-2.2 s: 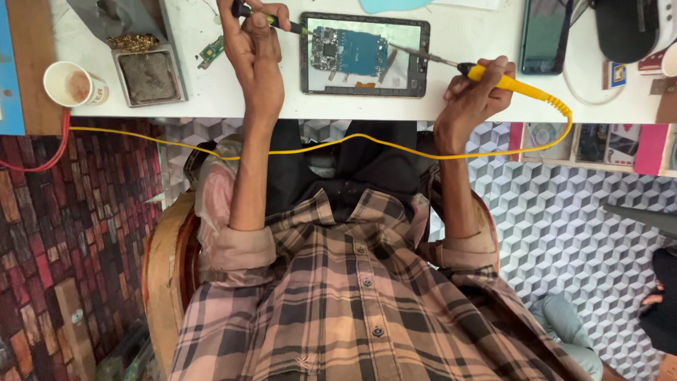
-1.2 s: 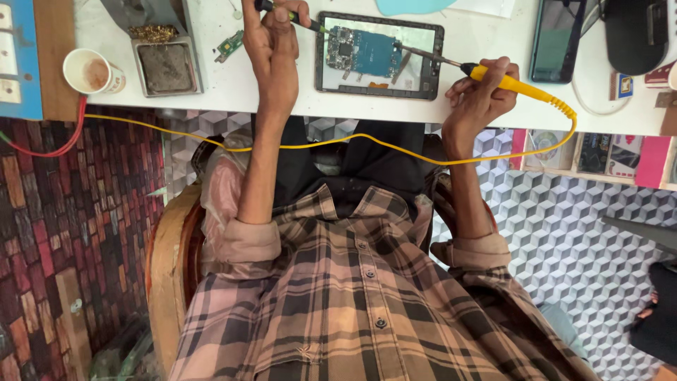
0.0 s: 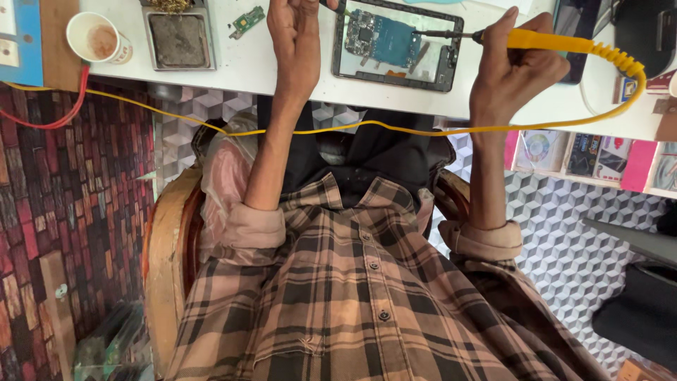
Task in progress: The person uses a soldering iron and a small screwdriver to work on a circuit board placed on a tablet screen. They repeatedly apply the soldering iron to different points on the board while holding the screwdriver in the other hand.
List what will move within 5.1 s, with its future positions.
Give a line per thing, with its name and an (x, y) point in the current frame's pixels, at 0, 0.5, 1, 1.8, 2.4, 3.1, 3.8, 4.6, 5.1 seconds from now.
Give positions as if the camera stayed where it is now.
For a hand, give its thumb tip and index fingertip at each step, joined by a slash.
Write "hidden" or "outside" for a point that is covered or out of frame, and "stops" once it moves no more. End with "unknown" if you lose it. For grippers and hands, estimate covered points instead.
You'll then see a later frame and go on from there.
yellow soldering iron: (510, 38) (512, 34) (519, 24) (536, 51) (519, 80) (519, 73) (523, 71) (513, 78) (517, 77)
black and green screwdriver: (328, 4) (327, 2) outside outside (314, 1) outside outside outside outside
right hand: (506, 14)/(504, 56) (509, 10)/(508, 37) (520, 4)/(512, 28) (558, 35)/(529, 46) (536, 68)/(517, 72) (516, 70)/(521, 62) (536, 57)/(513, 63) (524, 62)/(514, 74) (526, 63)/(514, 75)

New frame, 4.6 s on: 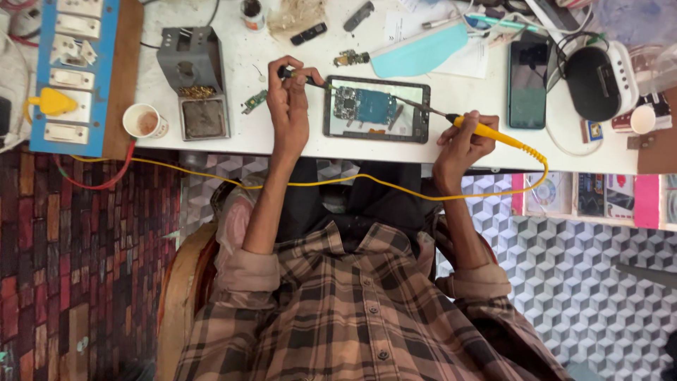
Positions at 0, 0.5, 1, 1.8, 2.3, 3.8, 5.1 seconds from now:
black and green screwdriver: (304, 78) (308, 80) (148, 232) (331, 75) (309, 77) (331, 79) (331, 79)
blue circuit board: (365, 106) (365, 106) (365, 106) (365, 106) (365, 106) (365, 106) (355, 91)
left hand: (300, 74)/(302, 68) (282, 78)/(280, 67) (143, 181)/(117, 189) (304, 78)/(309, 77) (284, 80)/(292, 79) (293, 123)/(325, 106) (357, 104)/(363, 100)
right hand: (476, 113)/(471, 123) (478, 113)/(471, 123) (479, 110)/(472, 121) (477, 111)/(472, 120) (490, 117)/(478, 123) (487, 115)/(480, 118) (484, 113)/(477, 116)

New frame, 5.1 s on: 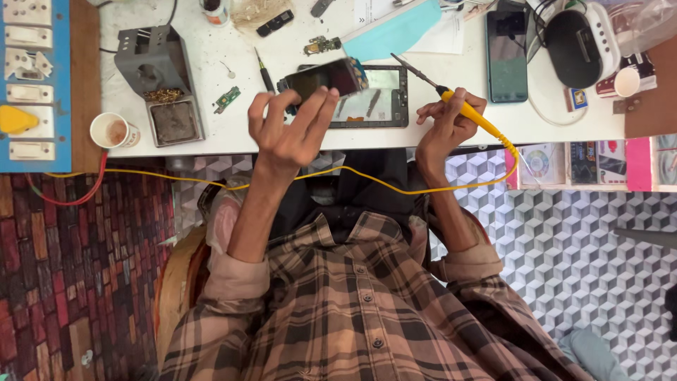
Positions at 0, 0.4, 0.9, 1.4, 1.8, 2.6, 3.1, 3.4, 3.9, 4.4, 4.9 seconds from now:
yellow soldering iron: (459, 104) (461, 103) (463, 98) (469, 107) (469, 116) (465, 109) (469, 99) (467, 100) (471, 109) stops
blue circuit board: (326, 80) (328, 84) (354, 86) (358, 86) (357, 92) (358, 80) (334, 79) (336, 82) (309, 12) (302, 6) (307, 18)
left hand: (325, 96)/(331, 91) (328, 85)/(316, 80) (333, 99)/(343, 80) (336, 87)/(346, 64) (337, 98)/(349, 74) (359, 76)/(350, 63) (326, 75)/(325, 64) (330, 79)/(324, 73) (287, 22)/(291, 6) (284, 24)/outside (285, 4)/outside
right hand: (463, 93)/(457, 96) (463, 90)/(457, 94) (464, 91)/(456, 96) (472, 98)/(465, 101) (470, 97)/(463, 101) (466, 96)/(458, 99) (471, 88)/(463, 91) (470, 87)/(462, 91) (474, 94)/(466, 98) stops

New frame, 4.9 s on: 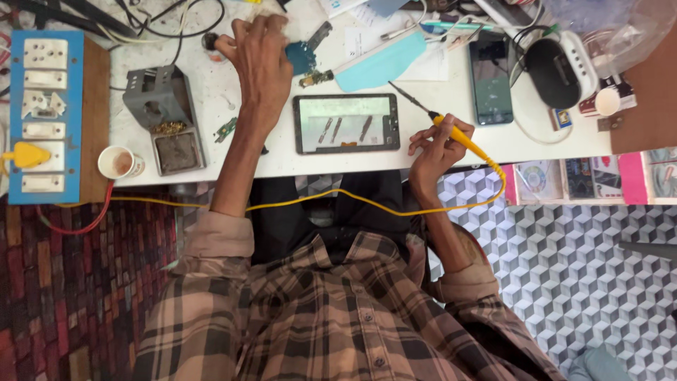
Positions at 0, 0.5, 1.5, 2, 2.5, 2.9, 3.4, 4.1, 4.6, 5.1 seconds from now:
yellow soldering iron: (451, 129) (445, 123) (447, 131) (445, 130) (446, 130) (443, 133) (445, 125) (437, 133) (432, 137) (431, 132)
black and green screwdriver: (263, 148) (263, 148) (263, 148) (263, 148) (263, 148) (263, 148) (207, 133) (308, 102) (299, 102) (295, 109)
blue circuit board: (296, 58) (271, 64) stops
left hand: (277, 48)/(284, 19) (275, 105)/(269, 91) (302, 93)/(309, 80) (330, 140)/(337, 141) (329, 136)/(321, 112) (268, 153)/(241, 156) (215, 133)/(211, 125) (298, 93)/(311, 88) (287, 96)/(304, 95) (289, 105)/(306, 96)
right hand: (452, 119)/(447, 123) (445, 114)/(441, 119) (447, 120)/(442, 124) (443, 116)/(440, 119) (444, 123)/(440, 124) (444, 121)/(439, 123) (447, 117)/(437, 112) (444, 121)/(432, 131) (436, 124)/(426, 132) (437, 119)/(424, 128)

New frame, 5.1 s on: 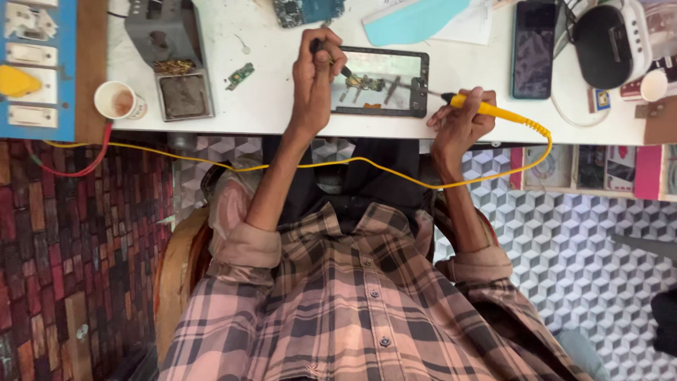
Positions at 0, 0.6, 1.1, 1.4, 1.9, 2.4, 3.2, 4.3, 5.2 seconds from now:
yellow soldering iron: (472, 104) (489, 108) (477, 115) (480, 112) (478, 106) (480, 109) (474, 104) (469, 106) (468, 105)
left hand: (322, 54)/(340, 45) (324, 55)/(342, 34) (314, 59)/(333, 31) (312, 54)/(331, 25) (316, 49)/(331, 26) (316, 50)/(331, 27) (316, 51)/(333, 32) (315, 52)/(334, 32) (319, 55)/(337, 36)
right hand: (481, 90)/(464, 97) (497, 90)/(480, 99) (489, 101)/(476, 103) (489, 101)/(471, 106) (483, 99)/(479, 93) (497, 93)/(475, 102) (489, 90)/(468, 96) (482, 92)/(461, 99) (482, 91)/(464, 99)

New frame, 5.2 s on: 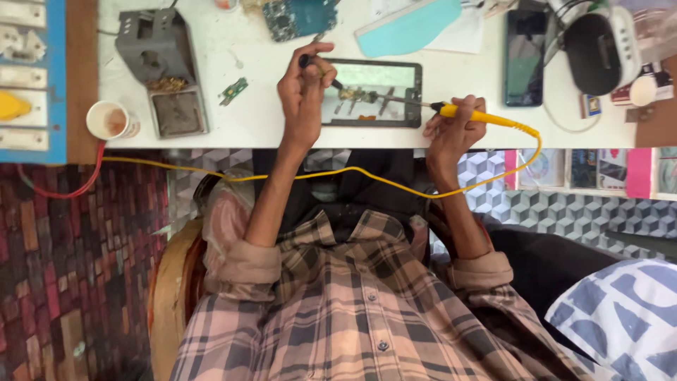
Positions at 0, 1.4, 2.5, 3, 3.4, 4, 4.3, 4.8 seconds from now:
yellow soldering iron: (461, 112) (436, 72) (434, 62) (441, 69) (469, 108) (463, 113) (458, 108) (458, 108)
left hand: (314, 65)/(332, 45) (314, 57)/(329, 42) (312, 62)/(330, 45) (309, 65)/(328, 43) (309, 66)/(329, 46) (313, 65)/(329, 45) (308, 65)/(323, 37) (307, 66)/(323, 69)
right hand: (475, 98)/(457, 105) (405, 51)/(420, 74) (416, 52)/(431, 73) (439, 63)/(439, 78) (483, 94)/(465, 103) (477, 101)/(459, 109) (472, 98)/(454, 104) (472, 100)/(454, 105)

